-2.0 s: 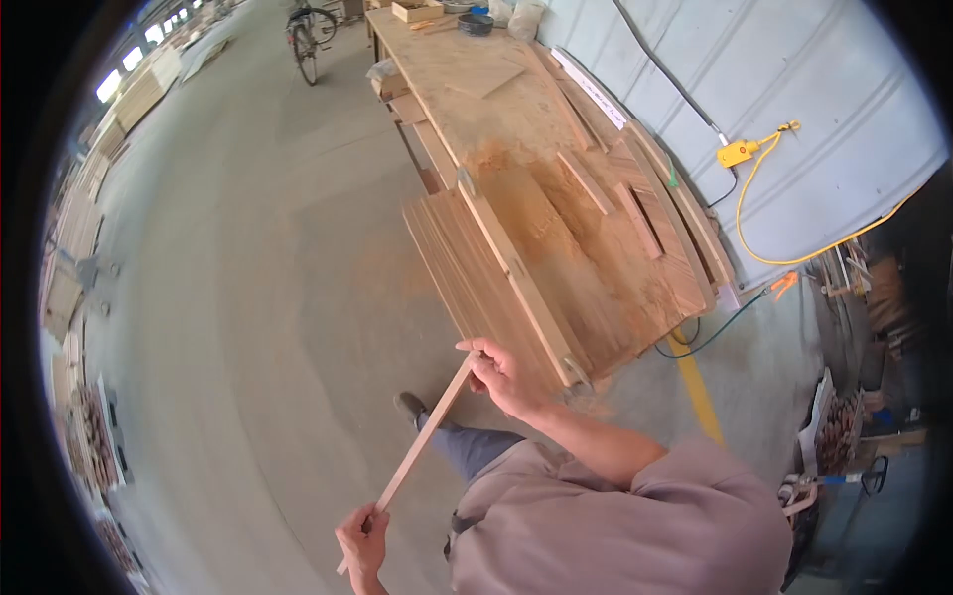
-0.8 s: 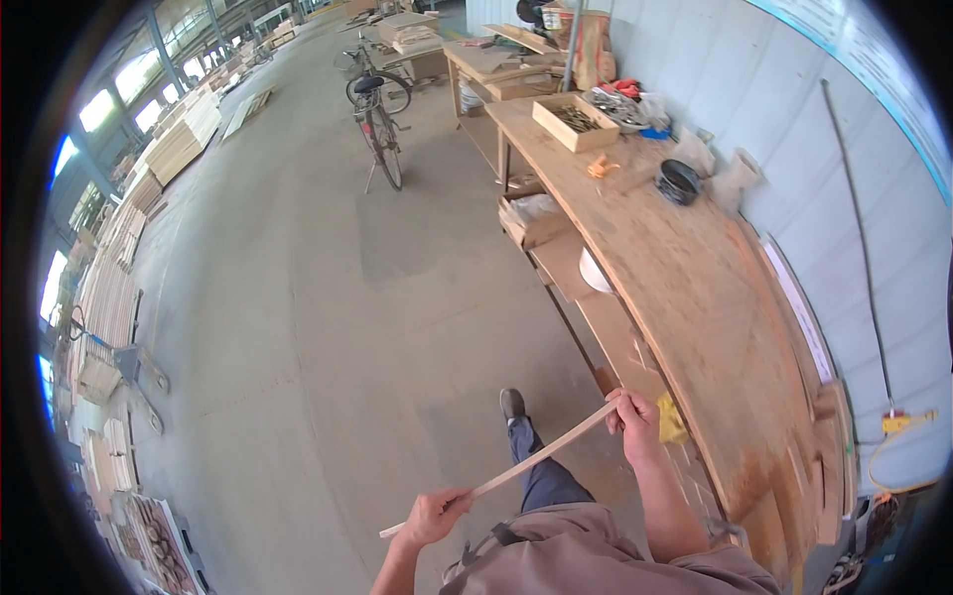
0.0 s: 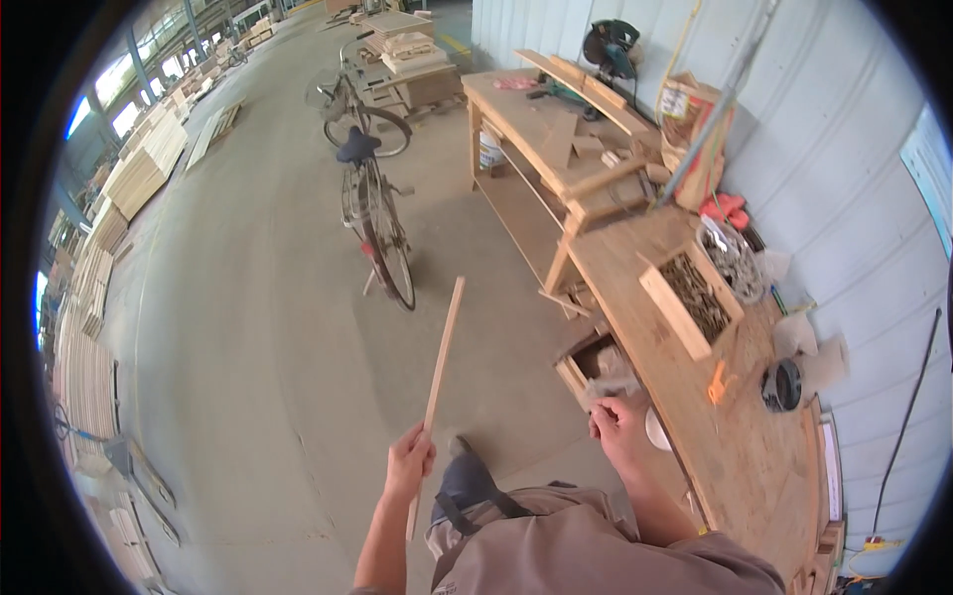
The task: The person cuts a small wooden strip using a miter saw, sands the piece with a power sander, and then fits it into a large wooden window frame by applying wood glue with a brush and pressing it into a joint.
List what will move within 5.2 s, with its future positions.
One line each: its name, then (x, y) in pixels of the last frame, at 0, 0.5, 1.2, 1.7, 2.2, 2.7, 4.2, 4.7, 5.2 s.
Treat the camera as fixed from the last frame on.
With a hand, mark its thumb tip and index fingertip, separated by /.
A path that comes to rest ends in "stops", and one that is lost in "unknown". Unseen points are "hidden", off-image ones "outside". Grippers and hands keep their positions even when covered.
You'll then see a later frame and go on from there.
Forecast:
long thin wooden strip: (433, 399) (468, 161) (532, 104) (537, 102) stops
miter saw with black handle: (610, 48) (610, 48) (610, 48) (609, 48) (595, 58) stops
left hand: (428, 433)/(435, 428) (462, 164)/(468, 165) (527, 103)/(535, 104) stops
right hand: (596, 407)/(590, 403) (556, 225)/(552, 225) (615, 50)/(623, 53) (642, 27)/(639, 32) (596, 53)/(603, 54) stops

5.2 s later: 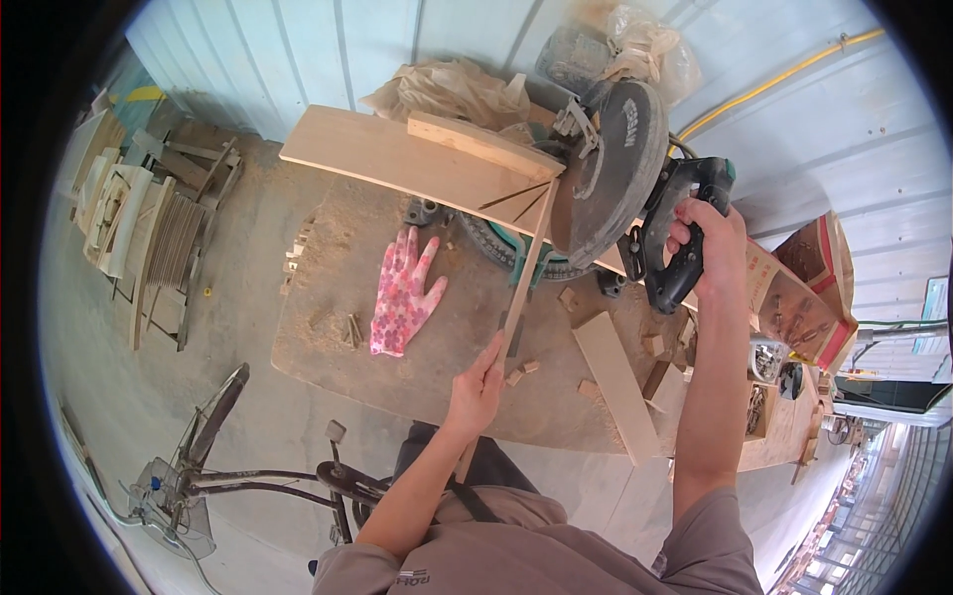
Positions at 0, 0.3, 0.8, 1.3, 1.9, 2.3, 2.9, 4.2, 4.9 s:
long thin wooden strip: (512, 320) (512, 320) (514, 322) (513, 321) (515, 321) (516, 321) (520, 322) (465, 327) (426, 179)
miter saw with black handle: (625, 171) (622, 175) (627, 173) (623, 176) (621, 181) (613, 188) (623, 177) (637, 111) (639, 102)
left hand: (497, 366)/(497, 335) (496, 365)/(497, 334) (499, 366)/(499, 335) (498, 365)/(498, 334) (499, 365)/(500, 335) (500, 365)/(501, 335) (504, 366)/(504, 333) (458, 365)/(461, 348) (396, 176)/(415, 162)
right hand: (688, 202)/(691, 199) (683, 207)/(686, 205) (690, 203)/(691, 203) (683, 208)/(687, 207) (677, 218)/(680, 213) (665, 231)/(669, 226) (687, 208)/(689, 206) (716, 89)/(709, 101) (723, 69)/(713, 83)

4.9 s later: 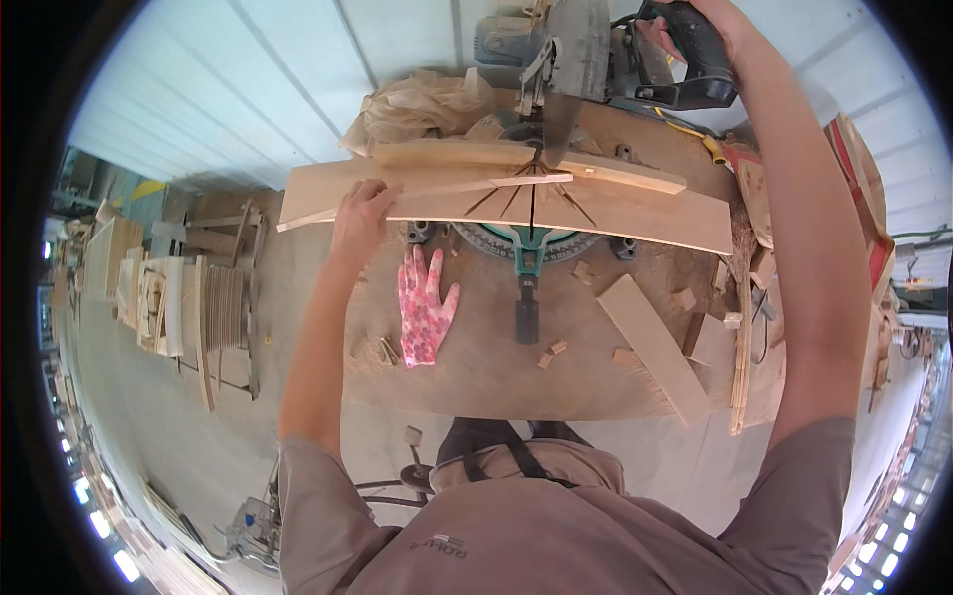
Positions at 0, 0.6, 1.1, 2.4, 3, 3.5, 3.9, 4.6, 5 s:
long thin wooden strip: (424, 193) (439, 166) (459, 165) (442, 167) (399, 170) (407, 168) stops
miter saw with black handle: (581, 62) (595, 95) (556, 131) (580, 153) (584, 100) (588, 50) (579, 46) (622, 164) (590, 65)
short wooden strip piece: hidden hidden hidden hidden hidden (570, 180) (564, 177) (608, 442) (522, 426)
left hand: (387, 206)/(399, 189) (423, 174)/(424, 167) (433, 166)/(431, 160) (452, 171)/(450, 168) (425, 171)/(424, 165) (605, 244)/(605, 213) (589, 212)/(582, 189) (601, 450)/(603, 443) (525, 433)/(531, 417)
right hand: outside/(651, 14) (667, 10)/(664, 26) (665, 34)/(670, 50) (658, 149)/(662, 166) (670, 54)/(661, 64) outside/(659, 6) outside (610, 150)/(639, 120) (636, 51)/(648, 21)

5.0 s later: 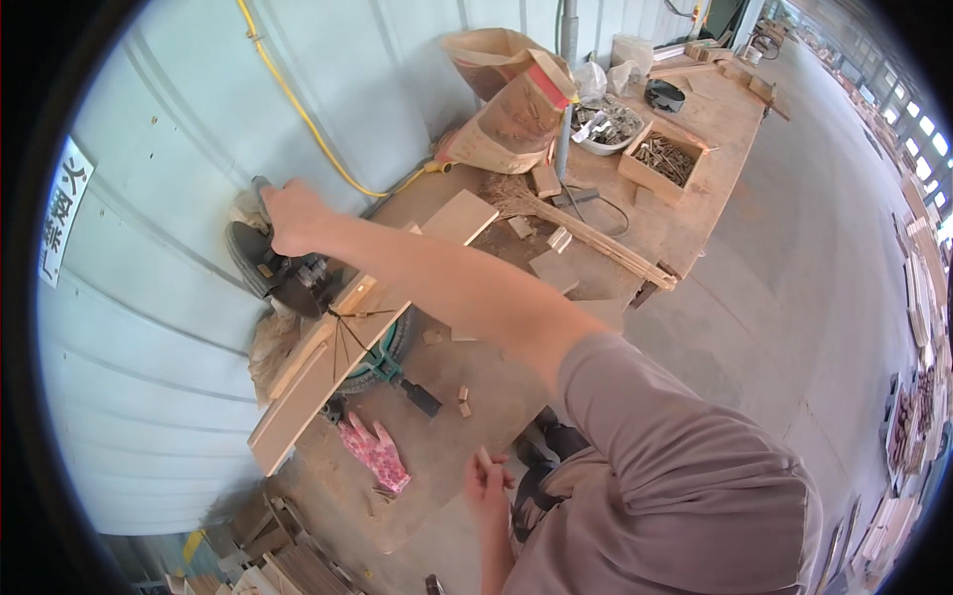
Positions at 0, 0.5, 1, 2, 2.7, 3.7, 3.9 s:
miter saw with black handle: (271, 260) (272, 204) (723, 117) hidden hidden hidden hidden
short wooden strip piece: (484, 460) (533, 411) (793, 237) (840, 191) (842, 239) (779, 77) hidden
left hand: (495, 462)/(491, 448) (535, 414)/(539, 406) (774, 241)/(781, 230) (833, 186)/(831, 186) (829, 133)/(830, 134) (763, 68)/(761, 67) (739, 45)/(736, 43)
right hand: (279, 224)/(272, 198) (295, 268)/(300, 251) (788, 246)/(786, 239) (843, 201)/(845, 201) (844, 248)/(845, 249) (778, 82)/(781, 85) (771, 97)/(771, 98)

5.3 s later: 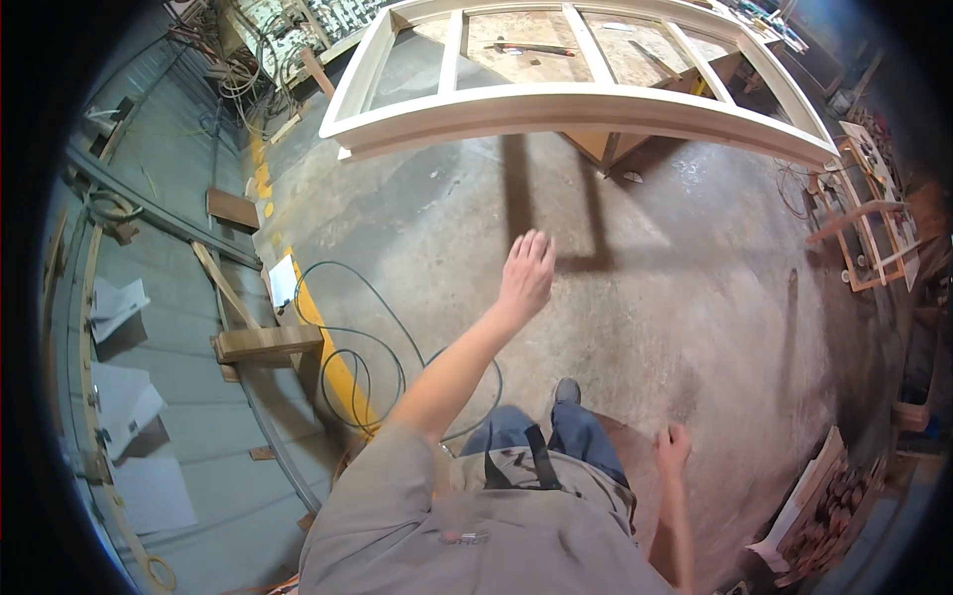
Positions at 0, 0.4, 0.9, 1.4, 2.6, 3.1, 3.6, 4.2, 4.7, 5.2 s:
short wooden strip piece: (666, 431) (628, 197) (626, 91) (590, 124) (585, 139) (579, 145) (584, 138) (580, 136) (585, 129) (581, 125)
left hand: (534, 272)/(541, 241) (556, 162)/(559, 143) (465, 194)/(467, 181) (389, 171)/(390, 164) (560, 134)/(554, 146) (553, 136)/(551, 146) (548, 129)/(553, 140) (557, 135)/(547, 148) (553, 138)/(541, 146) (549, 131)/(540, 142)
right hand: (658, 428)/(658, 428) (632, 204)/(632, 198) (634, 92)/(628, 92) (608, 115)/(604, 117) (614, 136)/(615, 140) (634, 126)/(633, 131) (615, 129)/(614, 132) (605, 127)/(605, 130) (631, 114)/(630, 118) (618, 114)/(617, 118)

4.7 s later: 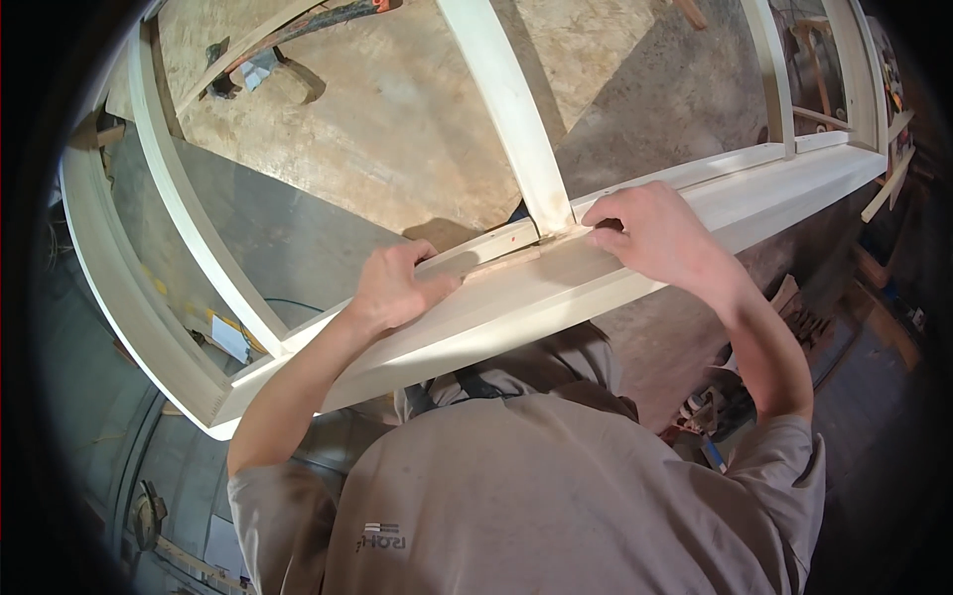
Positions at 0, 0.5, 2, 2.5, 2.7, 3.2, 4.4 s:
left hand: (454, 282)/(435, 263) (443, 270)/(431, 261) (465, 274)/(442, 270) (442, 272)/(439, 264) (415, 274)/(430, 263) (472, 282)/(453, 259) (441, 277)/(421, 254)
right hand: (605, 229)/(602, 218) (577, 237)/(573, 224) (564, 245)/(564, 244) (556, 251)/(555, 244) stops

